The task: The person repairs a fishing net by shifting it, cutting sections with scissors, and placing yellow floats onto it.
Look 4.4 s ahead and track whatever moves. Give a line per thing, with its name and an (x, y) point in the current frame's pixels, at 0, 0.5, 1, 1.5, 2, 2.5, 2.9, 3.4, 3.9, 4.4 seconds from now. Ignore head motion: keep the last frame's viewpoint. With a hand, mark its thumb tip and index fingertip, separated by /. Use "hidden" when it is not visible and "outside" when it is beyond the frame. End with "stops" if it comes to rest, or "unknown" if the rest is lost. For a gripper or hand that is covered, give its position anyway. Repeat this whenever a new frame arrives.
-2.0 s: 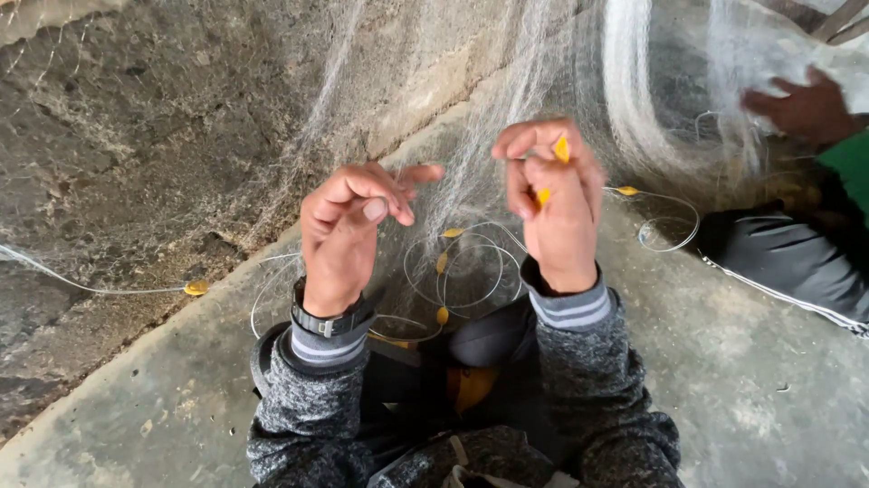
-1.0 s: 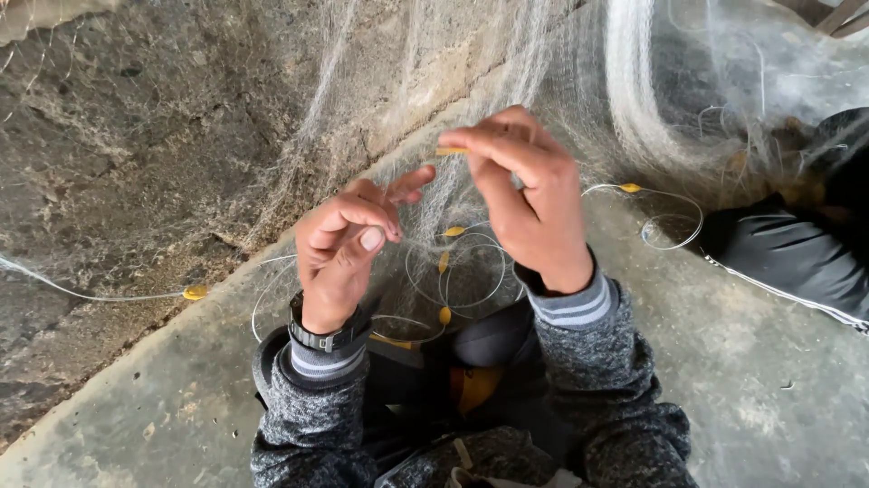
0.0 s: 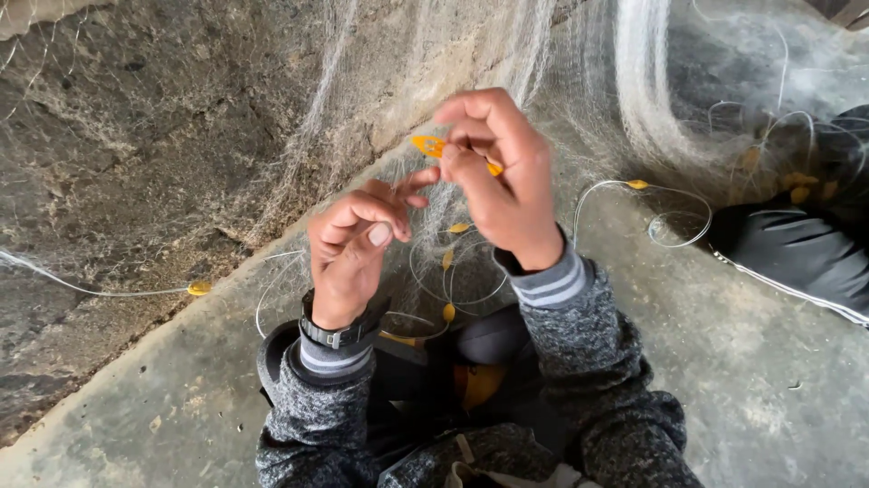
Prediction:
yellow netting needle: (456, 155) (394, 316) (452, 330) (498, 262) (385, 434) (486, 244) (371, 428) (452, 269) (384, 442) (406, 406)
white mesh fishing net: (459, 115) (469, 121) (470, 128) (468, 126) (472, 132) (472, 125) (486, 131) (481, 134) (494, 125) (487, 129)
left hand: (383, 229)/(403, 235) (389, 221)/(399, 227) (388, 215)/(402, 212) (395, 229)/(407, 223) (424, 223)/(435, 217) (422, 231)/(433, 228) (443, 226)/(455, 220) (430, 238)/(446, 232) (454, 215)/(467, 217) (449, 230)/(463, 230)
right hand: (456, 140)/(439, 124) (373, 279)/(397, 246) (456, 328)/(435, 320) (509, 268)/(495, 233) (374, 446)/(348, 446) (492, 243)/(481, 233) (362, 442)/(342, 438) (462, 267)/(447, 263) (382, 442)/(360, 440) (396, 418)/(383, 414)

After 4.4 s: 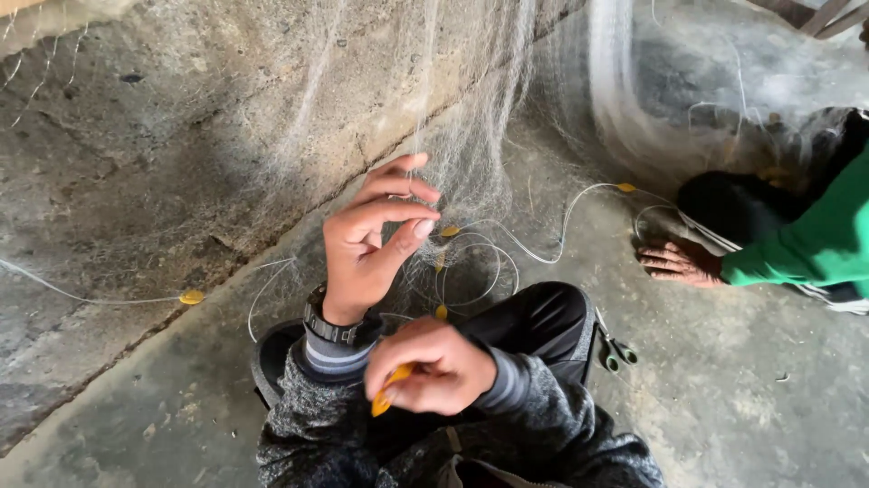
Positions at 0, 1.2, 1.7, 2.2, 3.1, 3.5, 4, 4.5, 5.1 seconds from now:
yellow netting needle: (391, 386) (375, 456) (368, 452) (363, 448) (464, 158) (464, 160) (492, 145) (467, 152) (504, 165)
white mesh fishing net: (459, 127) (449, 129) (451, 129) (449, 125) (396, 132) (391, 133) (412, 135) (405, 132) (432, 125)
left hand: (427, 220)/(440, 220) (415, 216)/(415, 209) (418, 211)/(413, 208) (415, 207)/(412, 201) (332, 215)/(337, 210) (329, 204)/(329, 200) (356, 204)/(355, 204) (327, 184)/(331, 186) (346, 142)/(360, 134)
right hand: (382, 397)/(370, 395) (415, 468)/(358, 440) (353, 479)/outside (369, 448)/(345, 453) (399, 153)/(393, 114) (407, 158)/(404, 152) (446, 135)/(440, 135) (413, 145)/(406, 141) (454, 143)/(444, 149)

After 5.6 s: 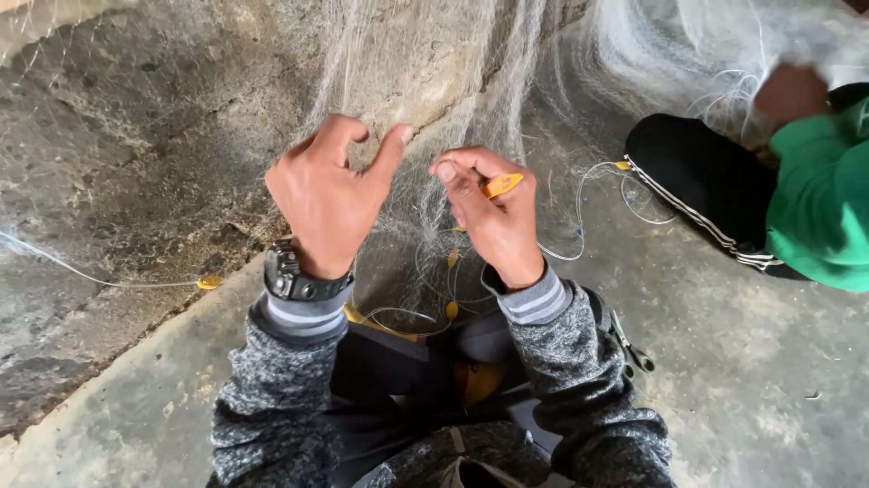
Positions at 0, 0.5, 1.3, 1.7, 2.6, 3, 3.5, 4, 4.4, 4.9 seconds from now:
yellow netting needle: (494, 190) (494, 187) (480, 197) (476, 198) (478, 197) (495, 192) (517, 186) (517, 180) (511, 181) (510, 184)
left hand: (393, 129)/(369, 146) (342, 143)/(371, 115) (338, 171)/(355, 114) (334, 164)/(339, 148) (285, 143)/(290, 151) (321, 157)/(313, 110) (357, 112)/(362, 112) (307, 110)/(307, 116) (311, 117)/(316, 124) (318, 102)/(285, 118)
right hand: (442, 166)/(433, 167) (443, 167)/(431, 167) (430, 172)/(420, 178) (427, 175)/(417, 179) (427, 174)/(419, 176) (443, 169)/(433, 165) (467, 161)/(463, 163) (464, 154)/(463, 158) (462, 157)/(451, 162) (458, 160)/(453, 163)

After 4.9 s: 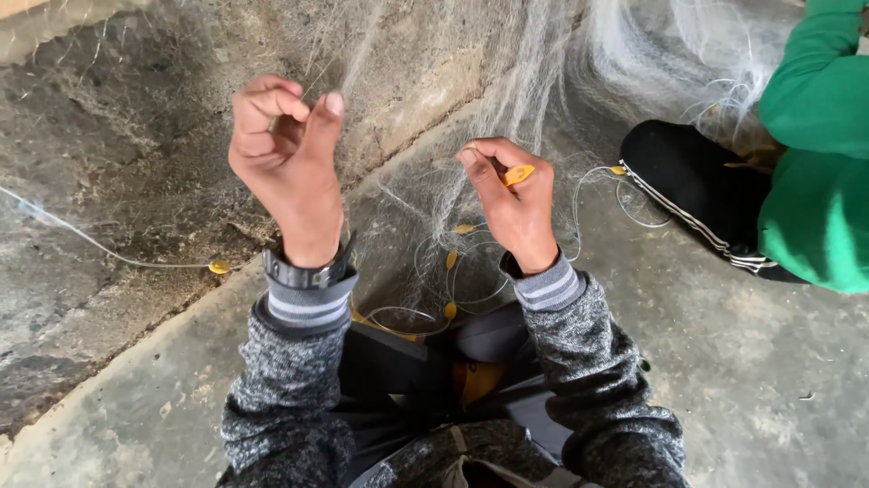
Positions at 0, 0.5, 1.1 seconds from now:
yellow netting needle: (513, 178) (514, 181) (526, 157)
left hand: (333, 96)/(302, 110) (321, 73)/(303, 91) (357, 142)/(354, 144)
right hand: (464, 154)/(458, 158) (466, 157)/(460, 163) (474, 128)/(464, 130)

